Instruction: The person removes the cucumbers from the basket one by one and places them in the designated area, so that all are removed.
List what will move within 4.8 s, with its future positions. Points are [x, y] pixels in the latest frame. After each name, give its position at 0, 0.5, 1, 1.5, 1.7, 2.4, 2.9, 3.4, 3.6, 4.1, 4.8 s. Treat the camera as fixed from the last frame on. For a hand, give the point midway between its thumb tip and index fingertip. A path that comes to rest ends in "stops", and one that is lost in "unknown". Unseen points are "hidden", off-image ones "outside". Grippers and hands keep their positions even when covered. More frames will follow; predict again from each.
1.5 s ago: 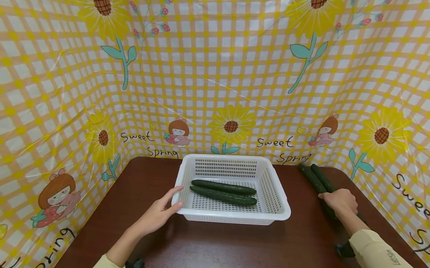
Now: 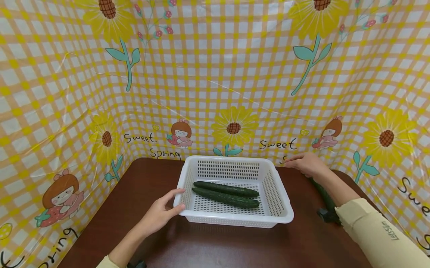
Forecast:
right hand: [294, 163] [266, 159] [251, 164] [247, 175] [247, 179] [246, 184] [245, 187] [247, 190] [248, 190] [249, 187] [246, 186]

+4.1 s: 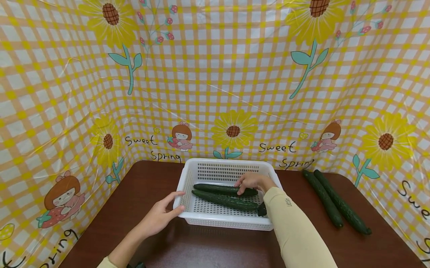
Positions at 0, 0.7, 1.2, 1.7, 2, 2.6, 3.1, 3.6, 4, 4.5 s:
dark green cucumber: [225, 190] [226, 190] [225, 189] [225, 189] [226, 189] [226, 190] [227, 187] [228, 183] [229, 178] [231, 171]
right hand: [248, 189] [246, 189] [246, 189] [247, 190] [247, 190] [247, 190] [246, 187] [247, 182] [248, 177] [250, 170]

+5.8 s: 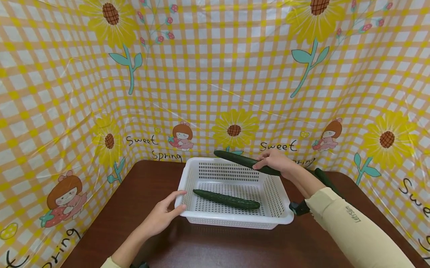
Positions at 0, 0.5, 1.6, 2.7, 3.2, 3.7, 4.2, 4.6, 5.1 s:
dark green cucumber: [247, 162] [261, 162] [296, 164] [307, 182] [312, 190] [312, 191] [311, 191] [311, 191] [314, 195]
right hand: [264, 162] [277, 162] [311, 167] unknown

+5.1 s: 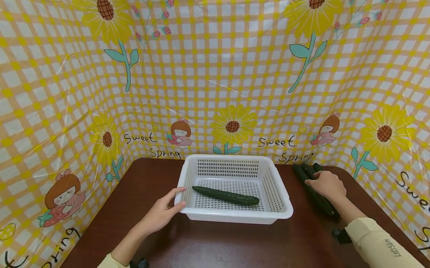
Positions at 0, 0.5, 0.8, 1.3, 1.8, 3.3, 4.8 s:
right hand: [320, 178] [304, 168] [292, 163] [275, 162] [261, 164] [252, 195] [246, 182]

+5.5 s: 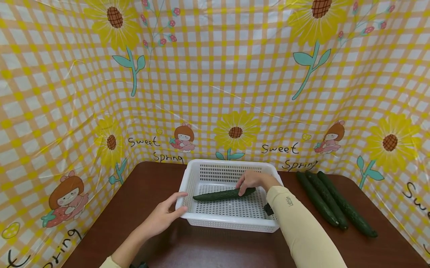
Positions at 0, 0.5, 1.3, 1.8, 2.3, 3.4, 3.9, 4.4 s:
dark green cucumber: [225, 195] [225, 195] [225, 195] [225, 195] [228, 196] [234, 185] [241, 175] [247, 166]
right hand: [248, 191] [248, 192] [246, 193] [247, 194] [250, 194] [260, 182] [263, 175] [270, 169]

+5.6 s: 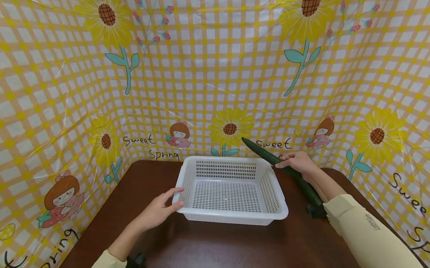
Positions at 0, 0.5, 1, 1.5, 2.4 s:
dark green cucumber: [270, 157] [284, 161] [291, 169] [294, 179] [294, 189]
right hand: [287, 162] [299, 165] [304, 174] [305, 186] [306, 194]

